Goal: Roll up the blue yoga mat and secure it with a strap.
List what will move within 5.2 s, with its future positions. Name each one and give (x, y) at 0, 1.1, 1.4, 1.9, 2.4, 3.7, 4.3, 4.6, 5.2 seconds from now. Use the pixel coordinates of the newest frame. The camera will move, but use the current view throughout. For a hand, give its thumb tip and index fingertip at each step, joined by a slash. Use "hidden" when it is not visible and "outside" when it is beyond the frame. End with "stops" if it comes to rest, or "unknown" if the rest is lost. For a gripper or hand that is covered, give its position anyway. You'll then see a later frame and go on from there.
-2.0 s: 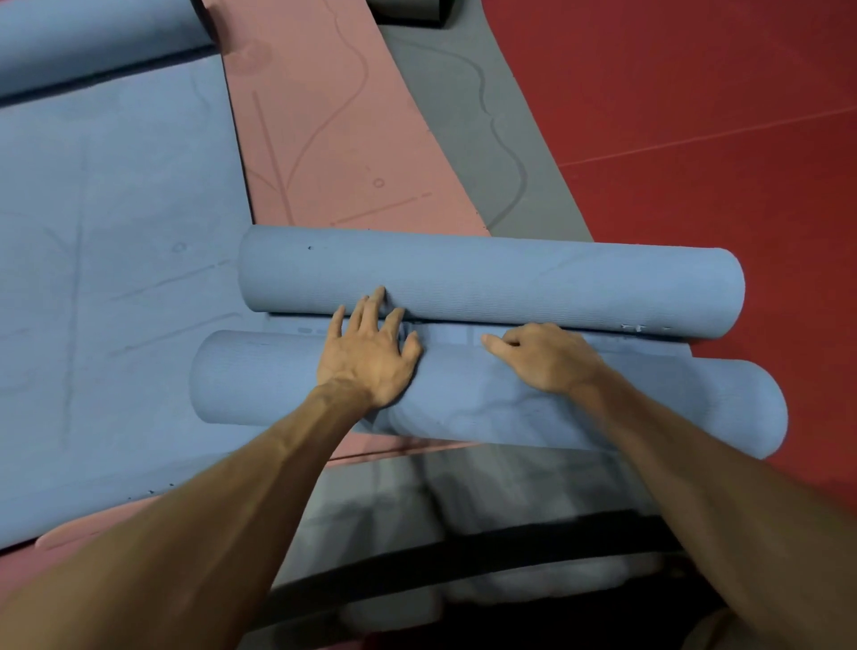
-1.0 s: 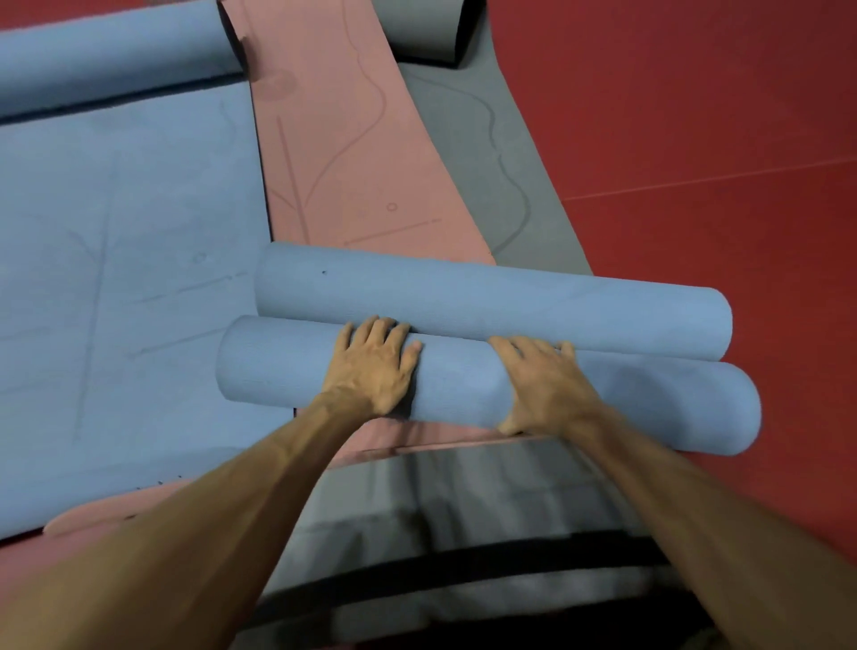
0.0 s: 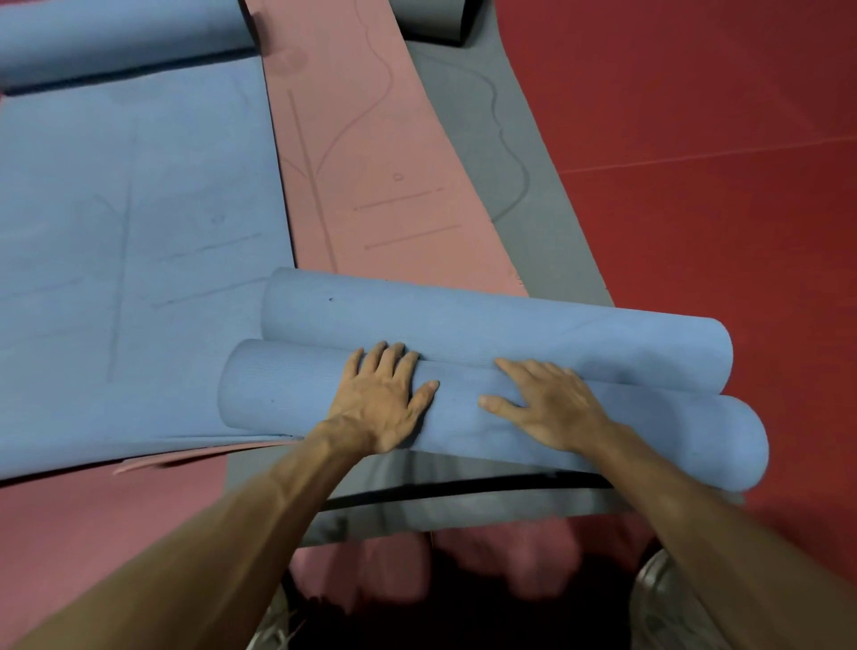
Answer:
blue yoga mat: (490, 397) (492, 346) (490, 334) (491, 326) (501, 378) (502, 347) (505, 325) (499, 324) (505, 341)
left hand: (434, 381)/(415, 345) (435, 283)/(421, 264) (437, 262)/(426, 242) (430, 283)/(419, 294) (448, 359)/(429, 337) (445, 299)/(437, 277) (450, 270)/(446, 239) (449, 265)/(444, 240) (446, 320)/(443, 286)
right hand: (480, 403)/(498, 355) (501, 331)/(514, 332) (483, 386)/(500, 300) (493, 379)/(493, 296) (504, 434)/(498, 341) (511, 299)/(527, 273) (529, 299)/(527, 300) (500, 396)/(529, 308) (512, 388)/(510, 299)

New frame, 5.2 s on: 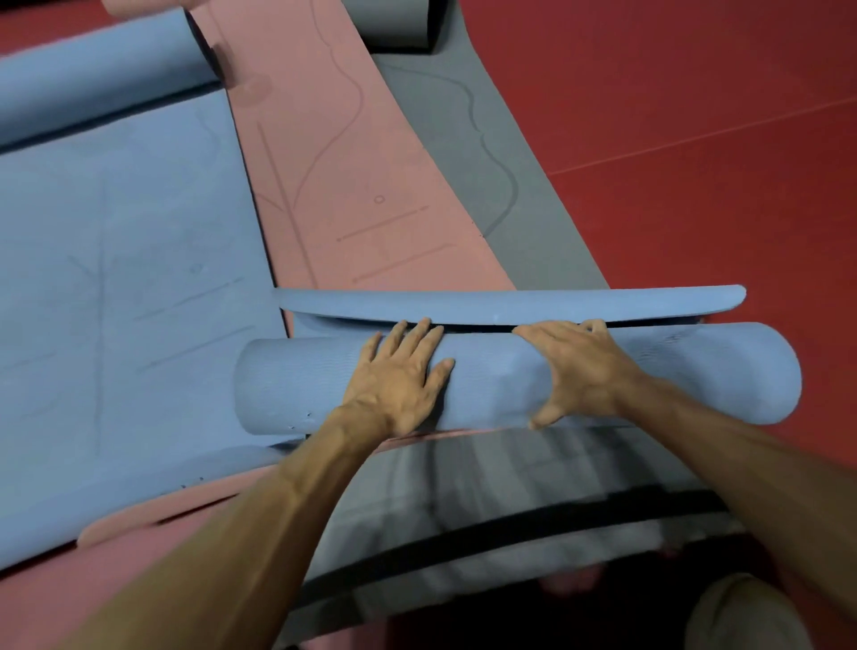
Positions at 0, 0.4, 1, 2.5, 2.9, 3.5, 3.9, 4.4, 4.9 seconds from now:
blue yoga mat: (512, 373) (509, 419) (506, 395) (497, 378) (493, 384) (548, 334) outside hidden outside
left hand: (446, 358)/(438, 319) (453, 400)/(439, 360) (447, 354)/(443, 317) (438, 314)/(431, 335) (469, 336)/(445, 332) (511, 398)/(508, 261) outside unknown
right hand: (525, 423)/(512, 324) (526, 479)/(520, 363) (520, 382)/(535, 356) (508, 383)/(532, 328) (533, 439)/(522, 325) (590, 409)/(585, 273) unknown

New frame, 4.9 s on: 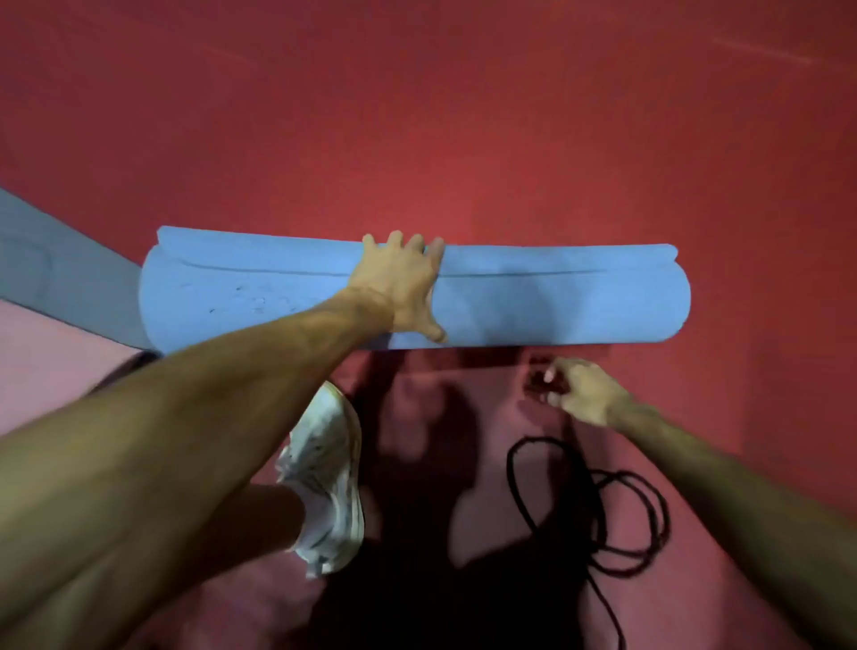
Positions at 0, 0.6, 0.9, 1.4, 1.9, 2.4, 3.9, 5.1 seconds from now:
blue yoga mat: (415, 295) (396, 305) (261, 169) outside outside outside outside outside
black loop strap: (546, 482) (537, 422) (505, 300) outside outside outside hidden hidden
left hand: (446, 342)/(431, 253) (433, 354)/(424, 259) (322, 246)/(270, 106) outside outside outside unknown
right hand: (546, 399)/(549, 381) (541, 386)/(553, 393) (483, 246)/(482, 258) outside outside outside unknown

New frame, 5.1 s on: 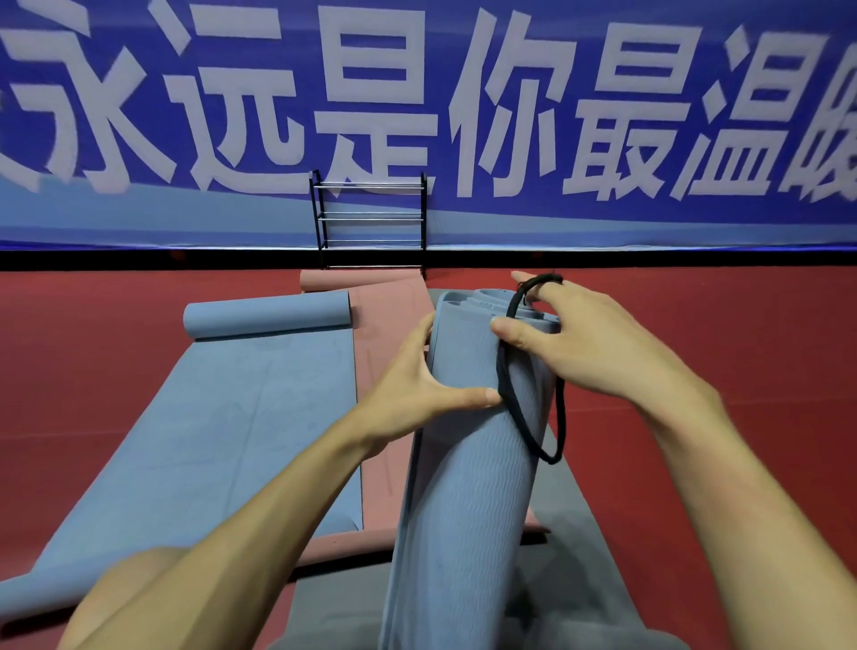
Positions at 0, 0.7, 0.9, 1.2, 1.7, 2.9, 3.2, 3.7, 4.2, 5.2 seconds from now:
blue yoga mat: (469, 509) (471, 515) (480, 514) (483, 513) (467, 524) (460, 534) (437, 540) (444, 555) outside outside
black loop strap: (530, 369) (516, 381) (519, 375) (500, 359) (491, 403) (473, 429) (470, 439) (479, 456) (533, 538) (513, 616)
left hand: (495, 400)/(466, 315) (475, 350)/(442, 293) (458, 330)/(453, 287) (421, 298)/(429, 340) (417, 345)/(418, 342) (459, 367)/(452, 351) (458, 408)/(444, 357) (485, 424)/(453, 360) (542, 490)/(498, 356) (480, 330)/(476, 354)
right hand: (490, 317)/(503, 296) (531, 293)/(513, 279) (544, 300)/(526, 302) (567, 288)/(538, 317) (553, 304)/(510, 343) (505, 412)/(507, 342) (491, 411)/(492, 357) (479, 418)/(513, 343) (652, 338)/(560, 345) (538, 333)/(517, 338)

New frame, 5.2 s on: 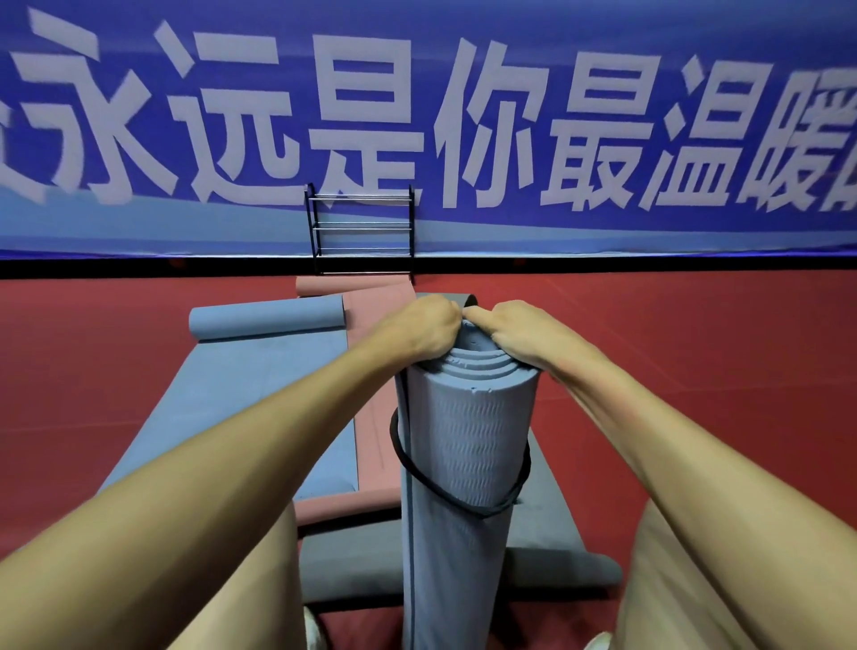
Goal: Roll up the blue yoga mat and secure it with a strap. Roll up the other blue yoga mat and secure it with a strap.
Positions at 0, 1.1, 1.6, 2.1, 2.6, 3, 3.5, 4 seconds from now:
blue yoga mat: (459, 509) (455, 468) (460, 452) (536, 357) (739, 370) (844, 549) outside (769, 634)
black loop strap: (462, 496) (466, 455) (473, 472) (540, 355) (744, 358) (815, 509) (786, 640) (757, 623)
left hand: (441, 311)/(440, 328) (460, 455)/(439, 399) (470, 465)/(457, 415) (535, 333)/(511, 325) (724, 350)/(695, 358) (787, 532)/(743, 535) (738, 611)/(726, 608) (615, 452)/(608, 453)
right hand: (480, 312)/(469, 318) (467, 424)/(487, 385) (469, 431)/(486, 410) (539, 337)/(561, 324) (689, 412)/(744, 369) (771, 557)/(844, 518) outside (649, 476)/(645, 470)

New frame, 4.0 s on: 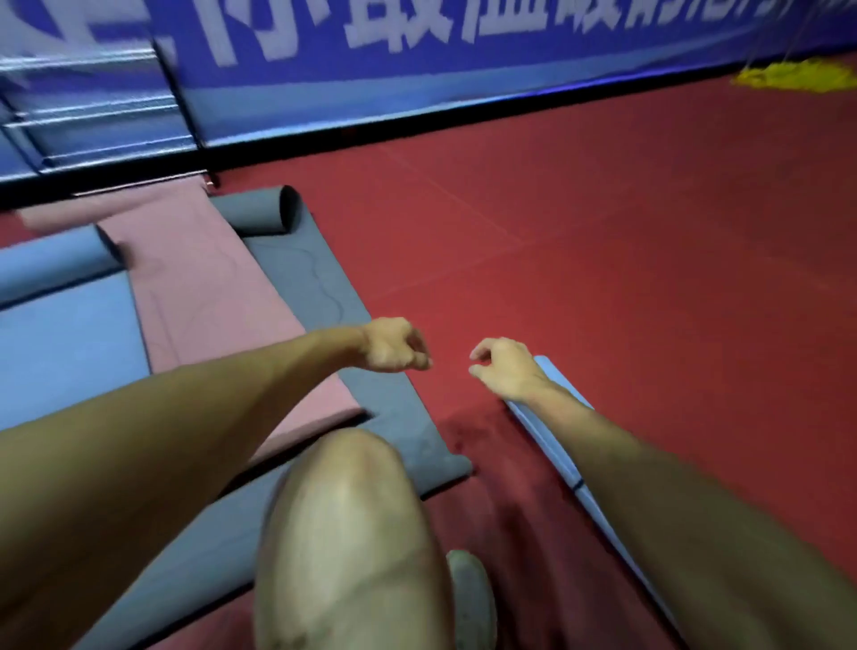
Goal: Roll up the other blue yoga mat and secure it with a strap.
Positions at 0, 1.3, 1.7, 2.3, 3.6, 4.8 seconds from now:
blue yoga mat: (60, 335) outside outside outside (30, 482) (43, 485)
left hand: (428, 364)/(425, 364) outside/(2, 522) outside (41, 569)/(47, 538) outside outside/(149, 641)
right hand: (474, 372)/(472, 364) (70, 509)/(70, 484) (70, 516)/(71, 509) (251, 443)/(247, 436) (226, 590)/(216, 585) (206, 597)/(206, 600)

